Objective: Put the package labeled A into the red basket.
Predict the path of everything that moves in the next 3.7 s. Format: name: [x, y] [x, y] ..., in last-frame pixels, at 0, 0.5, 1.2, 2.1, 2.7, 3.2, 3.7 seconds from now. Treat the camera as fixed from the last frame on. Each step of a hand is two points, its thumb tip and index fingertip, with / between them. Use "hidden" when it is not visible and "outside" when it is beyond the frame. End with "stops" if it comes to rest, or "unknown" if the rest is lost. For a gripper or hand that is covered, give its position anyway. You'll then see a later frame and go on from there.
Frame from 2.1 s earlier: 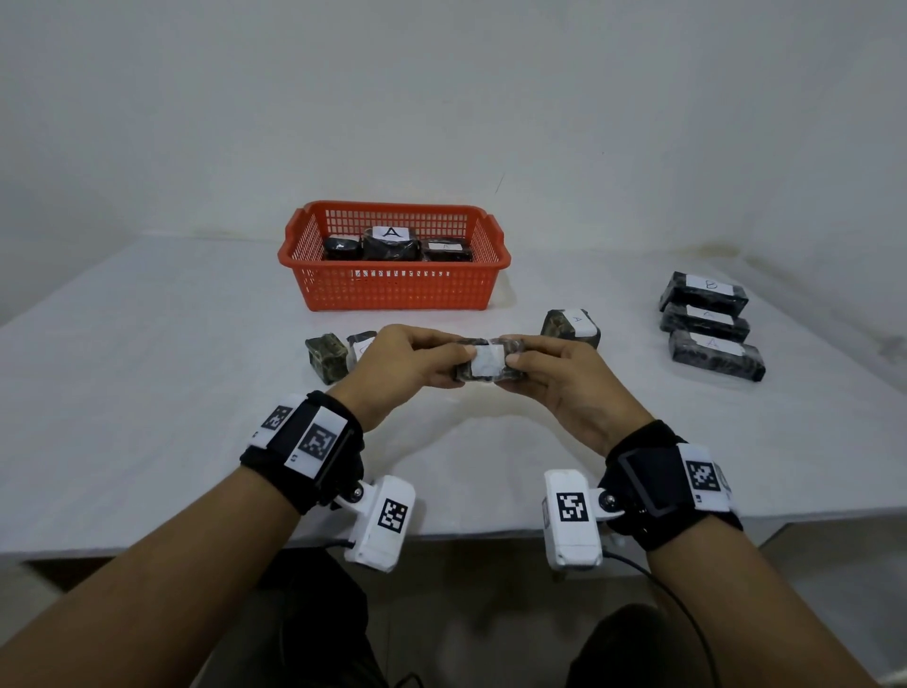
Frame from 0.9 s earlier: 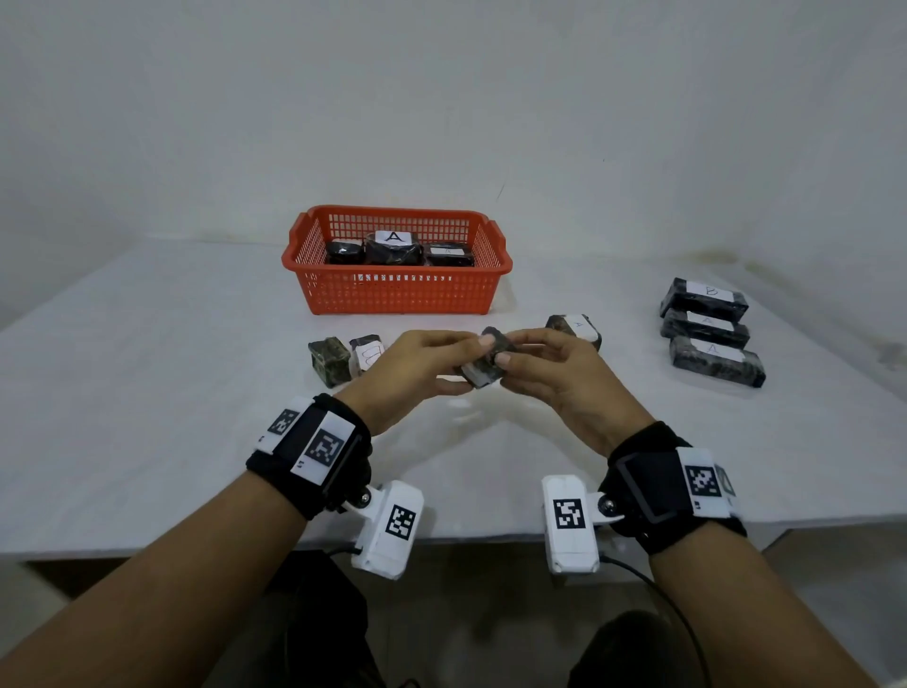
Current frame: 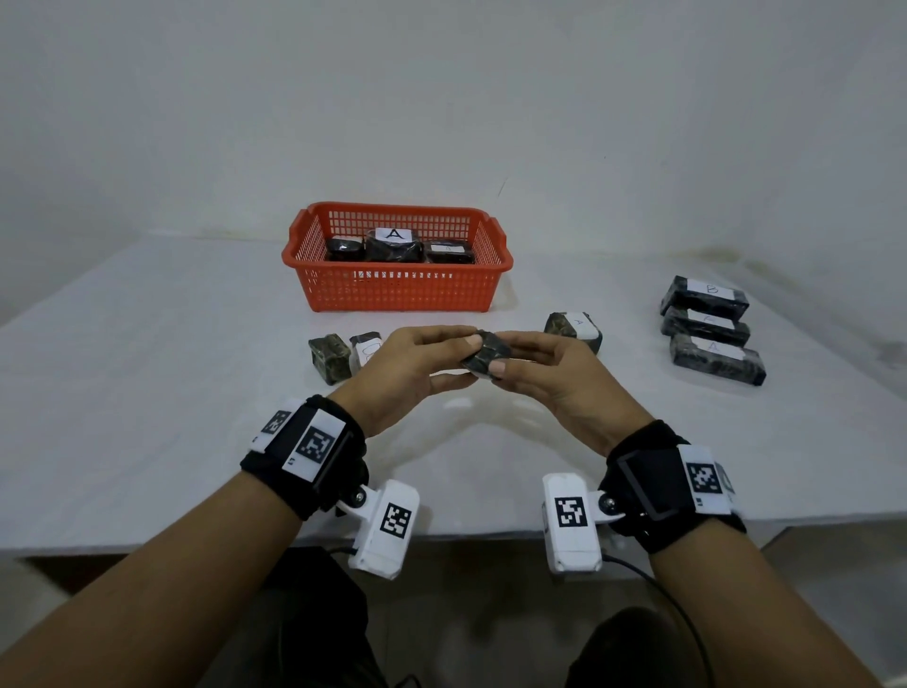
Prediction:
small camouflage package with white A label: [486, 355] [488, 356] [483, 364] [490, 369] [487, 368] [470, 339] [454, 298]
left hand: [472, 341]/[486, 339] [482, 364]/[481, 331] [476, 353]/[478, 322] [478, 348]/[489, 359] [476, 348]/[485, 357] [450, 318]/[484, 346] [426, 287]/[428, 294]
right hand: [494, 369]/[493, 343] [494, 384]/[497, 341] [498, 358]/[500, 339] [500, 353]/[487, 361] [497, 345]/[482, 356] [492, 355]/[488, 334] [470, 287]/[479, 290]

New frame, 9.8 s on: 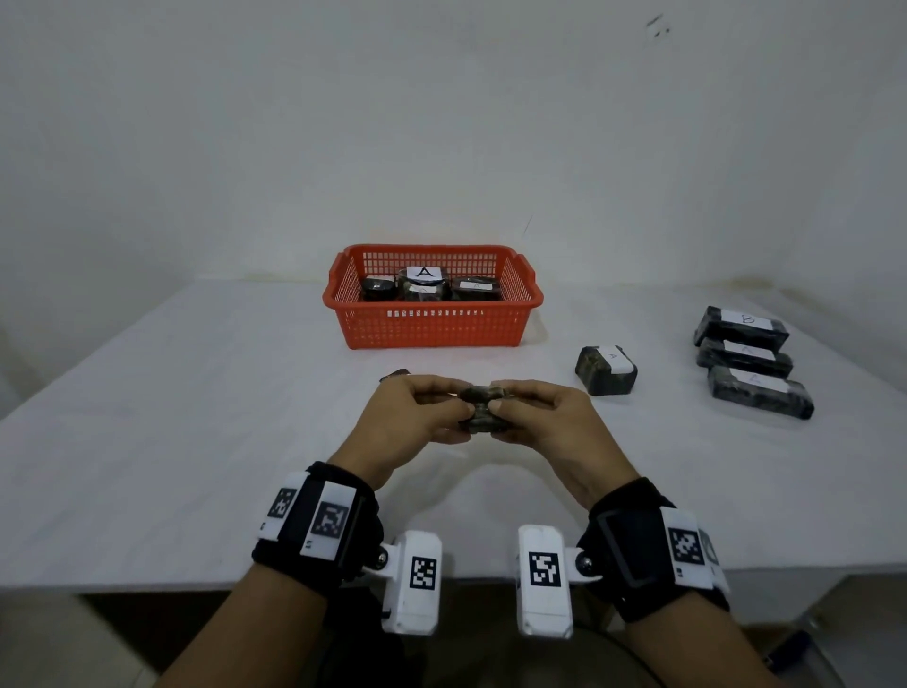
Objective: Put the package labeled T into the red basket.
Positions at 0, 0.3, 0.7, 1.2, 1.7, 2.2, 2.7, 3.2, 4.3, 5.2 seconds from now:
left hand: [462, 410]/[472, 393] [464, 414]/[470, 387] [481, 410]/[482, 392] [465, 413]/[473, 405] [464, 425]/[471, 404] [479, 439]/[477, 395] [469, 411]/[472, 396] [470, 417]/[471, 398] [471, 418]/[477, 404] [469, 433]/[474, 401]
right hand: [494, 407]/[492, 392] [498, 416]/[495, 393] [499, 403]/[491, 395] [496, 414]/[492, 406] [493, 418]/[487, 413] [496, 412]/[488, 406] [504, 406]/[495, 401] [500, 419]/[491, 408] [504, 418]/[496, 408] [499, 431]/[499, 405]

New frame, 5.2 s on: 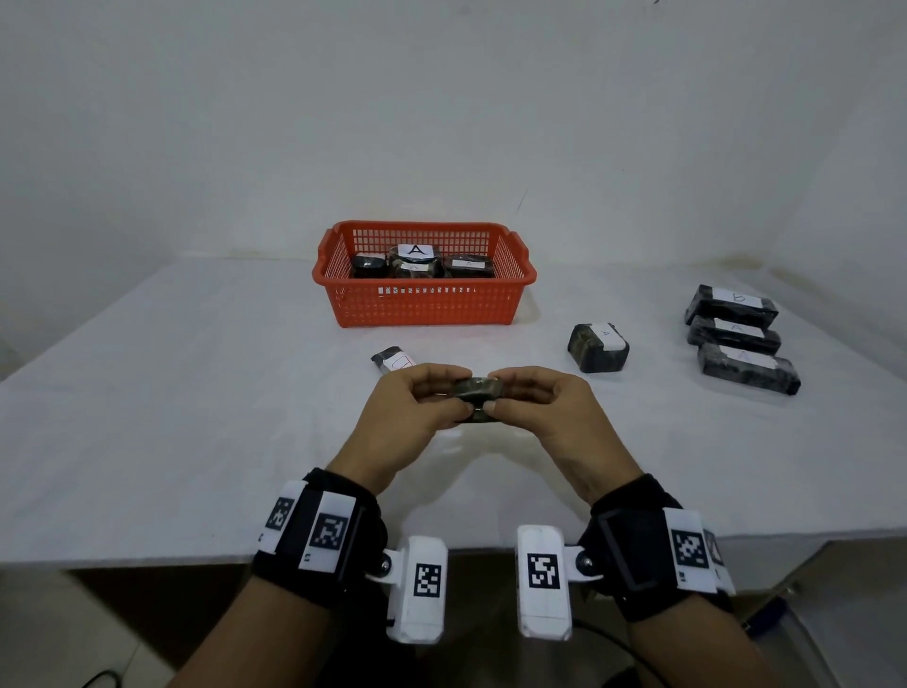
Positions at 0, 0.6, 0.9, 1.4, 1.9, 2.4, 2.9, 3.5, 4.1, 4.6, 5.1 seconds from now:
small olive camouflage package with white label: [478, 397] [480, 394] [478, 398] [486, 384] [486, 396] [483, 394] [492, 394] [493, 391] [494, 389] [484, 379] [475, 307]
left hand: [462, 407]/[467, 377] [464, 411]/[473, 372] [468, 406]/[472, 366] [471, 390]/[476, 376] [472, 397]/[479, 384] [476, 402]/[478, 379] [483, 390]/[476, 363] [486, 383]/[482, 363] [486, 403]/[482, 359] [500, 401]/[472, 354] [459, 298]/[456, 295]
right hand: [491, 405]/[492, 379] [498, 399]/[486, 377] [489, 404]/[480, 381] [499, 394]/[493, 371] [502, 387]/[494, 378] [497, 397]/[493, 373] [507, 399]/[499, 375] [506, 392]/[505, 368] [510, 399]/[507, 366] [499, 374]/[497, 384] [490, 297]/[487, 300]

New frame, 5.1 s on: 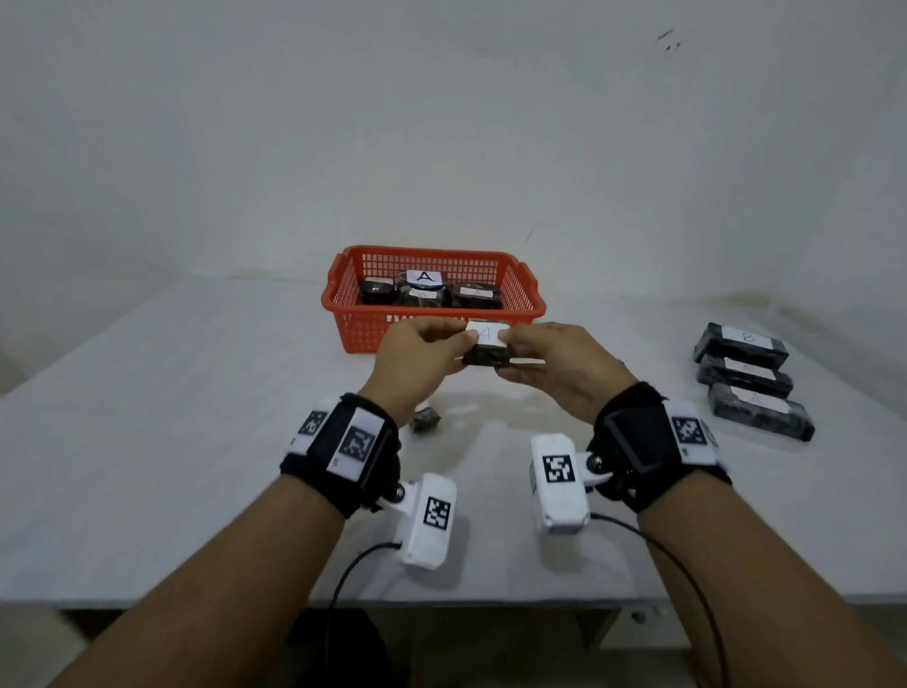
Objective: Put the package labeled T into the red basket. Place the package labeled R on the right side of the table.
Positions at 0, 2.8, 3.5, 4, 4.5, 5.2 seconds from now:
small olive camouflage package with white label: [488, 343] [458, 293] [462, 302] stops
left hand: [470, 332]/[467, 329] [432, 297]/[440, 291] [463, 252]/[456, 254] [530, 293]/[527, 277] [597, 410]/[581, 365] [591, 387]/[585, 362]
right hand: [502, 333]/[498, 334] [469, 289]/[473, 294] [476, 258]/[486, 264] [531, 316]/[538, 281] [636, 419]/[628, 357] [612, 388]/[611, 357]

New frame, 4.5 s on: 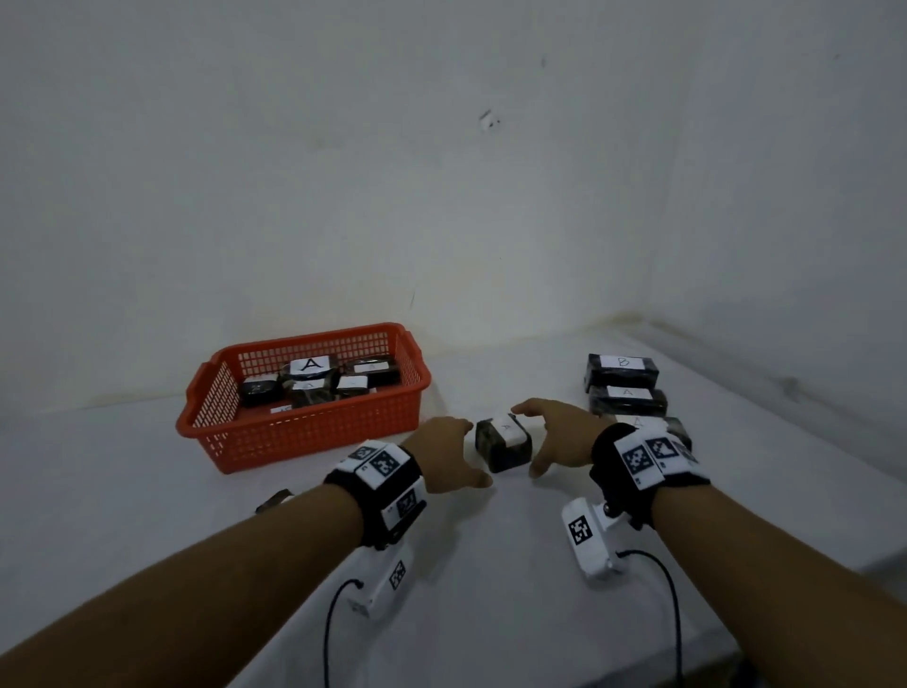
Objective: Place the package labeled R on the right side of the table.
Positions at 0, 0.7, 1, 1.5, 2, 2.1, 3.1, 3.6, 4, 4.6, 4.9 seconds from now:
dark squarish package with white label strip: [503, 443] [493, 442] [471, 434] [430, 450] [411, 478] [416, 483] [426, 524] [426, 528] [418, 535] [438, 542] [439, 549]
left hand: [492, 477]/[474, 429] [481, 455]/[474, 427] [460, 445]/[462, 426] [415, 456]/[424, 440] [383, 485]/[399, 466] [388, 493]/[401, 470] [394, 523]/[402, 491] [392, 528]/[397, 495] [399, 545]/[392, 505] [413, 546]/[415, 516] [406, 548]/[413, 517]
right hand: [534, 475]/[517, 410] [502, 451]/[499, 415] [471, 437]/[474, 409] [441, 460]/[432, 445] [416, 505]/[409, 476] [418, 510]/[410, 480] [432, 521]/[428, 498] [433, 529]/[425, 504] [421, 563]/[421, 513] [443, 556]/[432, 533] [448, 539]/[435, 531]

